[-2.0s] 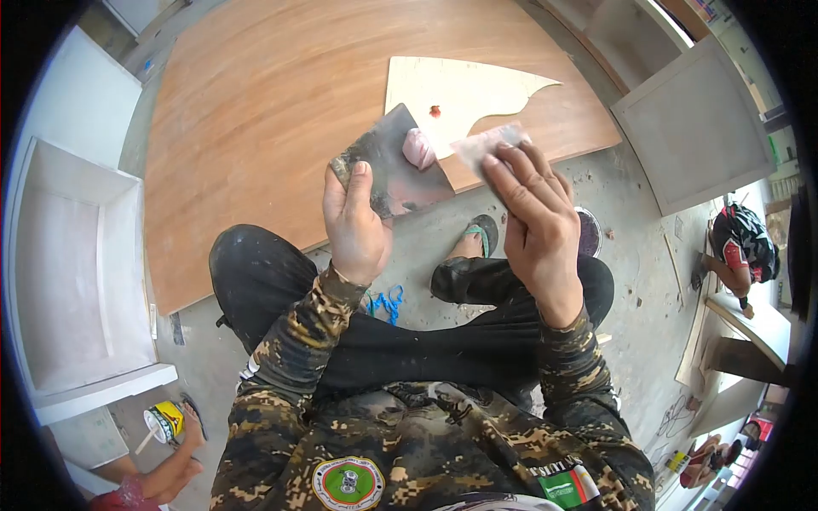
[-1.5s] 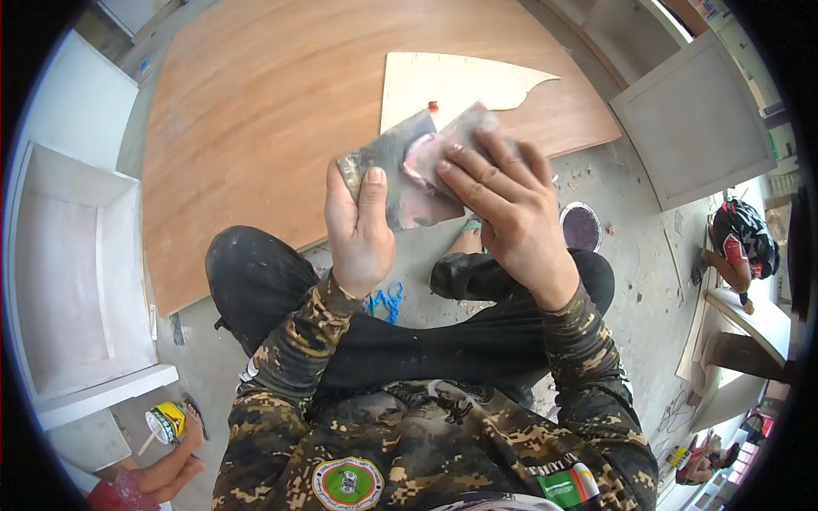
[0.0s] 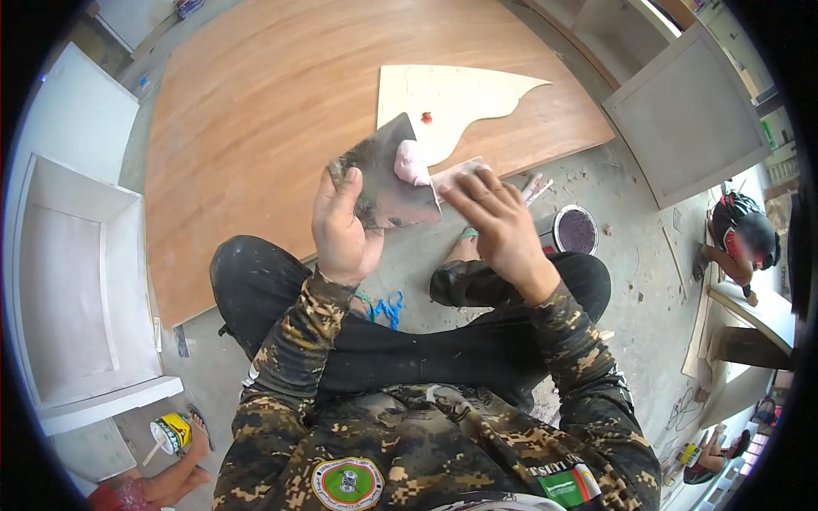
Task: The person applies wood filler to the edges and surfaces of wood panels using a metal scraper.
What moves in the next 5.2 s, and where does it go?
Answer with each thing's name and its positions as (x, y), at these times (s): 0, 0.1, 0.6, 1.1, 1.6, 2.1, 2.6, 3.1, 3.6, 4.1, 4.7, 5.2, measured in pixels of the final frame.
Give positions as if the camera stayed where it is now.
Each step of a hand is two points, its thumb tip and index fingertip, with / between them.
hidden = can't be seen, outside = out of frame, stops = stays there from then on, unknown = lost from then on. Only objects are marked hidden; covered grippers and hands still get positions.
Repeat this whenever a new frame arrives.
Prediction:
metal scraper blade: (386, 176) (383, 173) (394, 180) (368, 165) (406, 182) (379, 178) (386, 180) (382, 178) (374, 173) (392, 180) (384, 184) (383, 177)
metal scraper blade: (458, 179) (473, 166) (430, 168) (460, 200) (521, 140) (440, 194) (462, 152) (419, 171) (452, 207) (497, 143) (440, 170) (450, 163)
left hand: (356, 171)/(369, 150) (355, 172)/(364, 150) (371, 173)/(382, 155) (341, 174)/(346, 164) (377, 188)/(390, 171) (350, 182)/(357, 165) (357, 180)/(362, 170) (361, 179)/(376, 160) (355, 191)/(354, 174) (361, 188)/(368, 166) (358, 187)/(363, 171) (352, 178)/(361, 167)
right hand: (481, 218)/(450, 185) (492, 214)/(461, 181) (467, 221)/(431, 184) (492, 193)/(480, 179) (557, 153)/(541, 131) (450, 228)/(428, 192) (488, 213)/(449, 182) (472, 224)/(428, 186) (479, 211)/(479, 186) (517, 167)/(534, 138) (449, 203)/(448, 163) (496, 215)/(453, 181)

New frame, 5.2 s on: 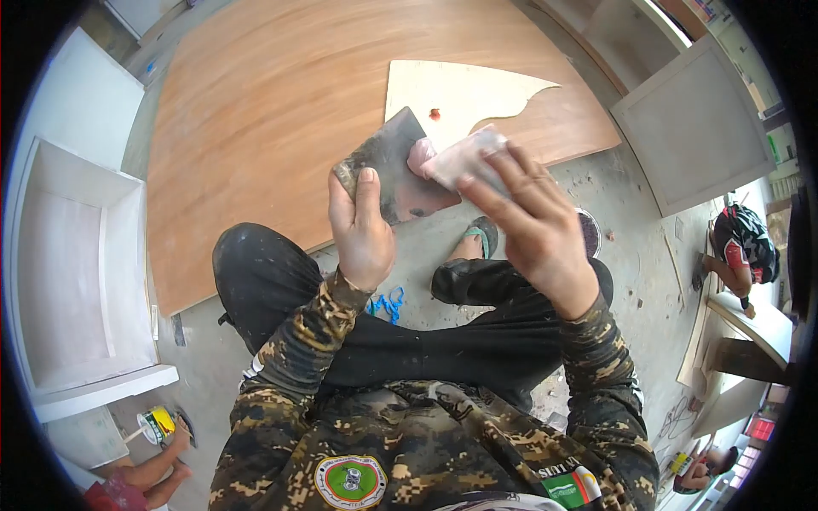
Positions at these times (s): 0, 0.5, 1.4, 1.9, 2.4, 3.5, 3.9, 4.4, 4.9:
metal scraper blade: (396, 169) (397, 173) (439, 213) (393, 173) (395, 175) (371, 166) (408, 178) (407, 179) (388, 177)
metal scraper blade: (465, 158) (440, 167) (517, 139) (468, 152) (491, 152) (494, 197) (465, 194) (521, 145) (451, 168)
left hand: (364, 169)/(374, 158) (376, 171)/(386, 150) (410, 209)/(406, 194) (362, 182)/(367, 166) (367, 174)/(380, 153) (343, 175)/(347, 160) (391, 201)/(386, 182) (370, 183)/(382, 161) (362, 180)/(366, 168)
right hand: (508, 213)/(469, 176) (488, 218)/(449, 184) (545, 148)/(538, 131) (486, 174)/(489, 145) (519, 196)/(496, 159) (516, 203)/(519, 179) (488, 194)/(488, 179) (543, 178)/(560, 145) (456, 198)/(454, 163)

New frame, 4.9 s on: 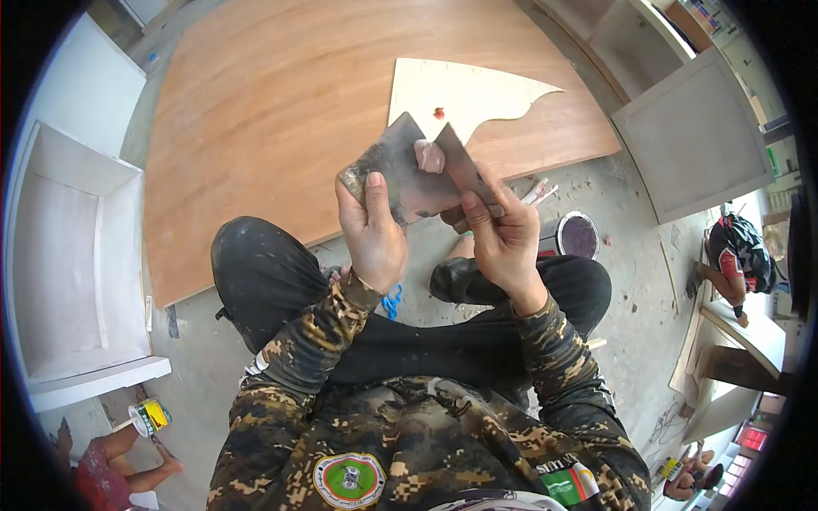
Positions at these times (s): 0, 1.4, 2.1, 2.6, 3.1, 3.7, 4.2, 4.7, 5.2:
metal scraper blade: (399, 172) (435, 197) (311, 206) (163, 236) (174, 215) (220, 184) (185, 273) (219, 267) (182, 208)
metal scraper blade: (463, 166) (545, 147) (351, 149) hidden hidden (247, 172) (214, 261) (261, 252) (370, 244)
left hand: (372, 174)/(377, 163) (400, 180)/(418, 157) (275, 195)/(279, 162) (143, 221)/(154, 207) (160, 190)/(168, 180) (203, 175)/(219, 168) (158, 266)/(176, 256) (188, 256)/(214, 243) (169, 201)/(190, 175)
right hand: (466, 197)/(467, 162) (572, 162)/(562, 141) (355, 159)/(326, 171) unknown

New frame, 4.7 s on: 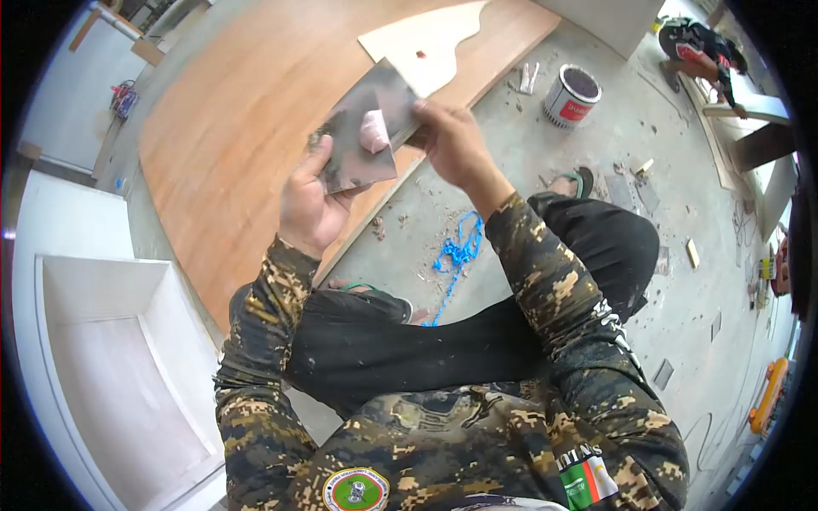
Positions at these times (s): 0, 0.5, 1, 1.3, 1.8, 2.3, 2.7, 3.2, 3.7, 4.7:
metal scraper blade: (358, 138) (273, 150) (289, 152) (308, 148) (331, 110) (271, 110) (285, 78) (293, 81) (297, 76) (298, 72)
metal scraper blade: (399, 100) (436, 161) (443, 192) (427, 122) (386, 100) (431, 182) (421, 177) (415, 169) (426, 160) (439, 158)
left hand: (320, 139)/(343, 123) (261, 139)/(268, 126) (263, 151)/(278, 136) (278, 148)/(286, 134) (304, 109)/(305, 99) (257, 110)/(261, 95) (279, 85)/(293, 69) (283, 88)/(300, 79) (288, 88)/(303, 73) (292, 84)/(308, 75)
right hand: (426, 99)/(406, 101) (435, 148)/(449, 143) (444, 188)/(444, 171) (434, 135)/(433, 122) (409, 131)/(383, 117) (435, 178)/(433, 173) (425, 173)/(427, 172) (412, 171)/(416, 167) (422, 166)/(426, 160) (436, 159)/(440, 156)

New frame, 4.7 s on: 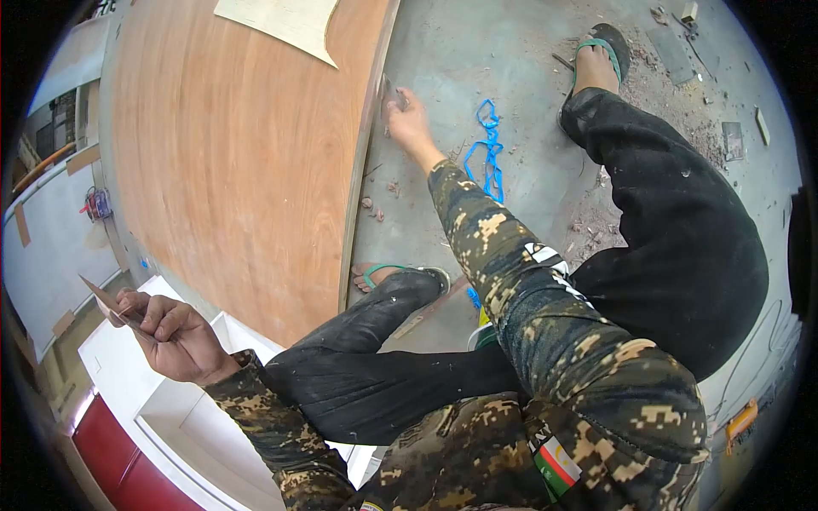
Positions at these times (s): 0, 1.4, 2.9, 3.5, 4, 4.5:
metal scraper blade: (115, 309) (114, 301) (161, 370) (152, 357) stops
metal scraper blade: (392, 98) (381, 74) (154, 392) (398, 157) (387, 148) (376, 167)
left hand: (126, 322)/(121, 298) (125, 319)/(119, 295) (164, 391)/(157, 371) (152, 383)/(137, 360) (145, 376)/(134, 351) (144, 379)/(134, 351)
right hand: (388, 104)/(393, 92) (383, 81)/(386, 68) (201, 397)/(167, 406) (403, 161)/(406, 133) (389, 152)/(395, 127) (384, 176)/(380, 153)

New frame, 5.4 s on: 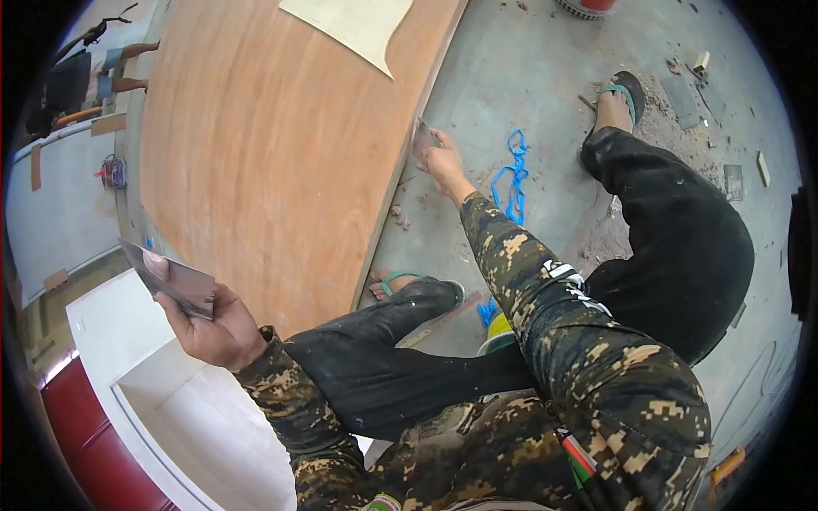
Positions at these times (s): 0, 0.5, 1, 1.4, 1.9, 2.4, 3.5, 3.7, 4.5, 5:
metal scraper blade: (173, 278) (202, 250) (226, 282) (174, 339) (178, 340) (174, 364) (173, 398) (173, 397) (157, 388) (157, 385)
metal scraper blade: (423, 142) (400, 144) (226, 308) (261, 262) (177, 353) (339, 222) (412, 195) (406, 188) (385, 199) (397, 170)
left hand: (159, 302)/(154, 272) (177, 270)/(179, 231) (213, 293)/(211, 270) (172, 354)/(165, 338) (179, 356)/(175, 338) (172, 385)/(160, 369) (175, 404)/(160, 388) (172, 404)/(158, 386) (172, 402)/(157, 382) (174, 397)/(157, 379)
right hand: (423, 151)/(425, 131) (400, 162)/(394, 134) (252, 293)/(195, 317) (294, 265)/(231, 271) (220, 362)/(191, 369) (356, 229)/(325, 201) (419, 192)/(415, 177) (409, 184)/(403, 169) (385, 209)/(382, 191) (395, 180)/(392, 164)

